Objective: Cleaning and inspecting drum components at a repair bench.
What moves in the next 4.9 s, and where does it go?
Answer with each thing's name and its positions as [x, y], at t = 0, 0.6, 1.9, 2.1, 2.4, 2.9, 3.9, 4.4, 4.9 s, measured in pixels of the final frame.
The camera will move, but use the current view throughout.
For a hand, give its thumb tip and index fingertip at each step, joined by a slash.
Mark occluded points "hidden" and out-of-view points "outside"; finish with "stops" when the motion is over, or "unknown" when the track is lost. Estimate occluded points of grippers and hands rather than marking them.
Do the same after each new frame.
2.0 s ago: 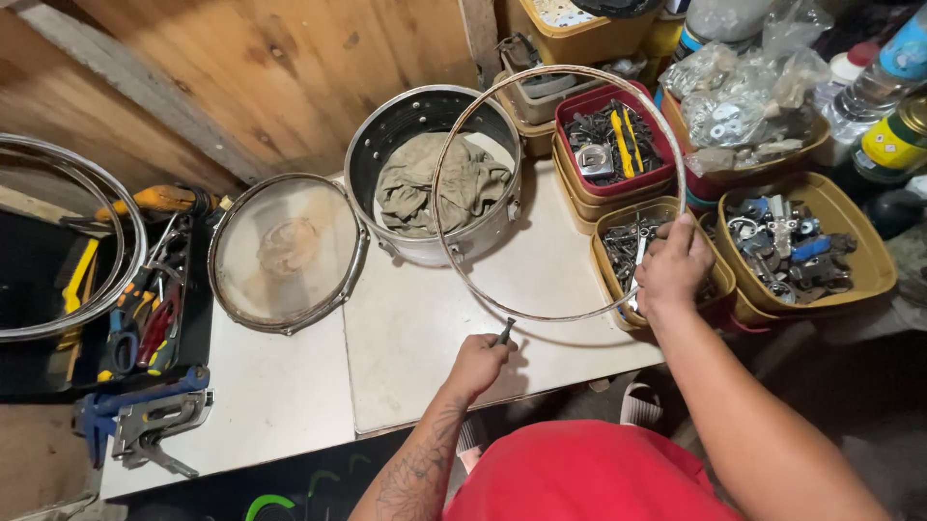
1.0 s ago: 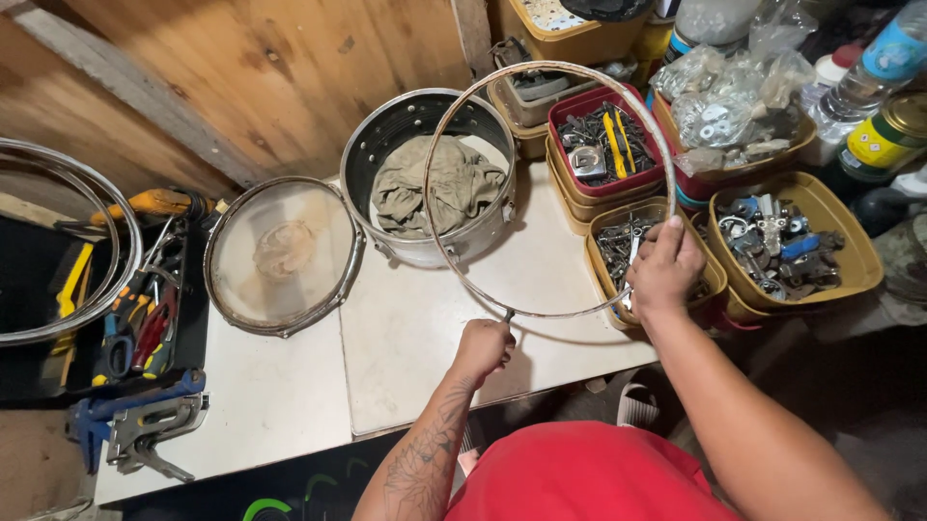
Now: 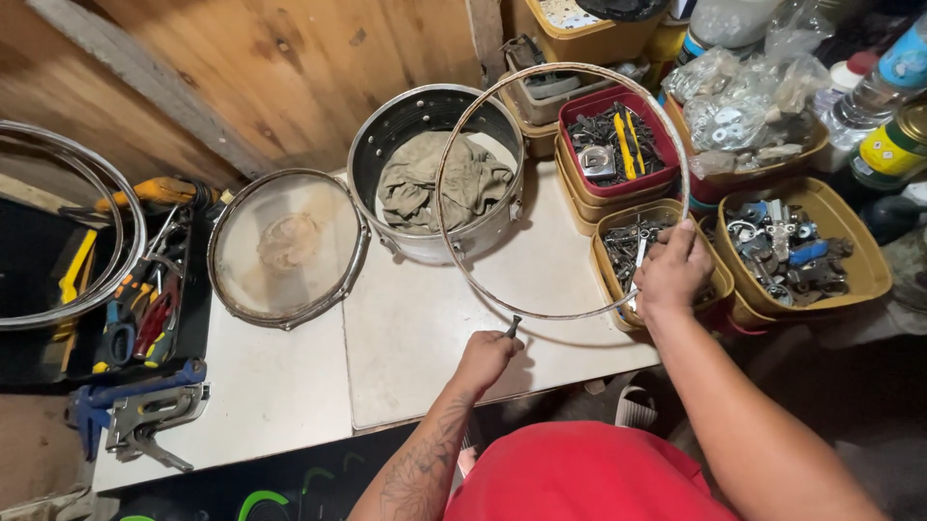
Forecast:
thin rusty metal drum hoop: [562, 191] [560, 186] [558, 225] [544, 228] [544, 226] [556, 208] stops
small dark metal scraper tool: [513, 329] [517, 318] [465, 341] [455, 333] [444, 313] [482, 347] [494, 324] [489, 334] [496, 332]
left hand: [518, 348]/[519, 355] [518, 336]/[526, 346] [469, 361]/[485, 353] [462, 357]/[478, 336] [453, 337]/[466, 321] [491, 368]/[497, 362] [498, 345]/[495, 351] [493, 352]/[491, 361] [501, 352]/[499, 360]
right hand: [690, 222]/[658, 236] [687, 224]/[654, 245] [656, 267]/[650, 261] [644, 270]/[633, 271] [661, 237]/[655, 237] [681, 208]/[658, 223] [687, 214]/[659, 229] stops

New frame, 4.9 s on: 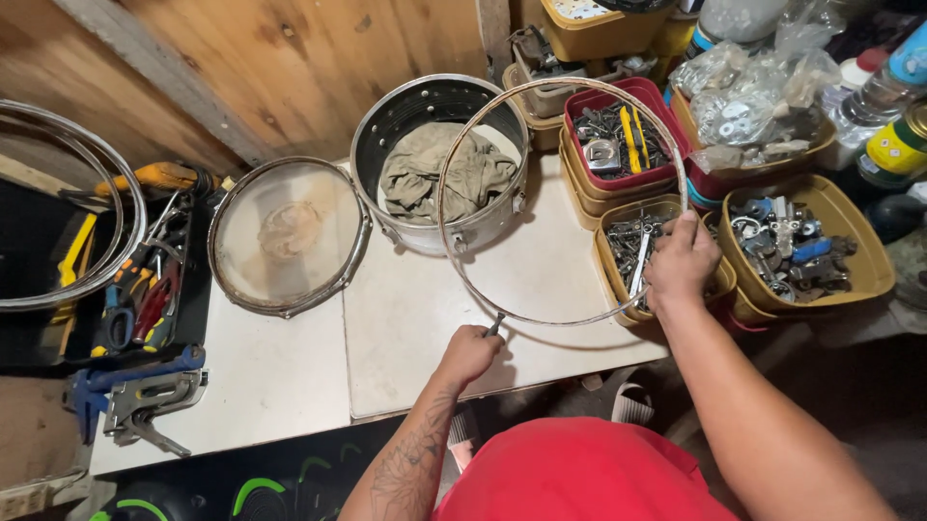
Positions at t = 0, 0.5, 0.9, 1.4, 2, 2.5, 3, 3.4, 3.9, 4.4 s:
left hand: [500, 346]/[498, 353] [502, 340]/[497, 347] [496, 344]/[498, 348] [504, 347]/[506, 352] [504, 339]/[507, 350] [502, 347]/[503, 353] [510, 344]/[510, 354] [511, 332]/[516, 343] [504, 344]/[508, 351] [513, 345]/[514, 351]

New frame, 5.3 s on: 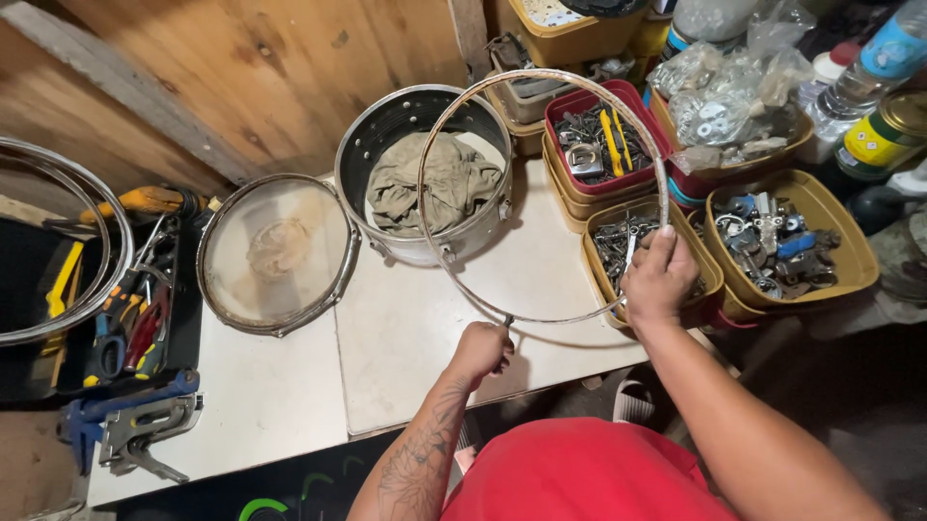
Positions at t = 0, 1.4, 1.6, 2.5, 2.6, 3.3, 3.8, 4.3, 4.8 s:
small dark metal scraper tool: [507, 324] [477, 317] [477, 314] [495, 332] [502, 332] [504, 320] [490, 332] [499, 328] [501, 323]
left hand: [510, 340]/[512, 352] [484, 336]/[482, 342] [480, 333]/[478, 339] [504, 347]/[504, 355] [509, 350]/[511, 355] [505, 339]/[508, 349] [496, 349]/[498, 357] [502, 349]/[504, 357] [503, 342]/[506, 352]
right hand: [670, 228]/[642, 243] [671, 202]/[649, 223] [670, 201]/[649, 223] [671, 207]/[648, 226] [671, 207]/[647, 227] [668, 211]/[644, 232] stops

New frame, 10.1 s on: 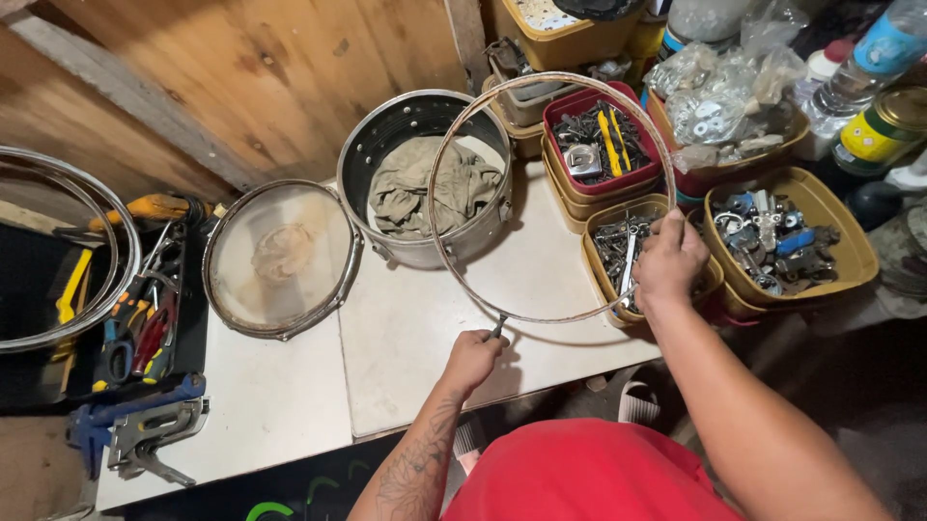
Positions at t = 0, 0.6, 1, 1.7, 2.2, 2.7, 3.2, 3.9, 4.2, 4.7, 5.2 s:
right hand: [678, 213]/[651, 228] [677, 214]/[650, 230] [674, 218]/[650, 234] [674, 218]/[648, 233] [676, 219]/[650, 235] [677, 221]/[650, 236] [674, 222]/[648, 237] [677, 229]/[649, 245] [675, 234]/[651, 246] [671, 204]/[648, 222] [671, 211]/[648, 227]

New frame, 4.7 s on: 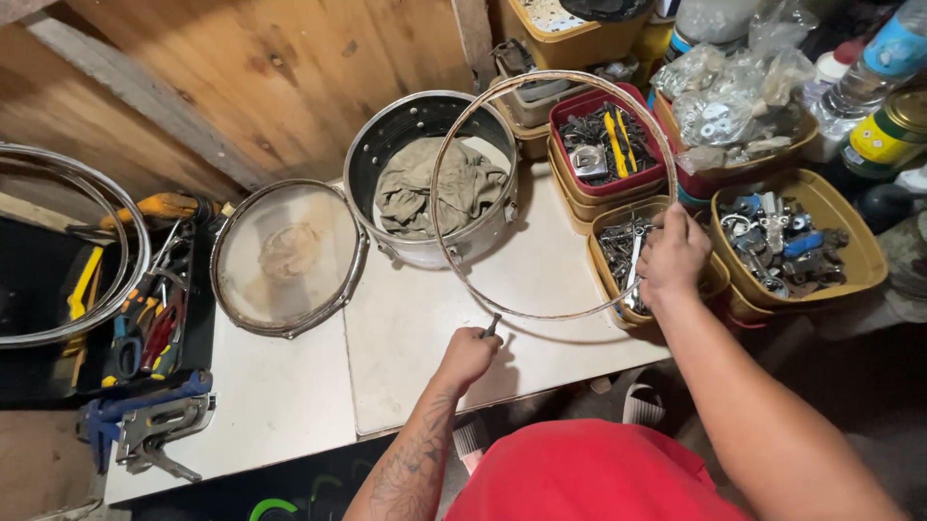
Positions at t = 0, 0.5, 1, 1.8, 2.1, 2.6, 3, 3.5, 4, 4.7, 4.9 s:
small dark metal scraper tool: [491, 327] [503, 316] [501, 322] [506, 329] [512, 320] [500, 330] [506, 333] [513, 321] [502, 325] [515, 322] [517, 316]
left hand: [497, 343]/[498, 352] [507, 335]/[508, 343] [503, 340]/[507, 347] [506, 349]/[509, 356] [512, 341]/[515, 350] [504, 349]/[508, 355] [508, 352]/[512, 358] [517, 339]/[518, 346] [507, 345]/[509, 352] [517, 341]/[521, 348] [519, 336]/[523, 343]
right hand: [676, 204]/[653, 221] [676, 210]/[652, 227] [678, 214]/[655, 231] [676, 218]/[651, 234] stops

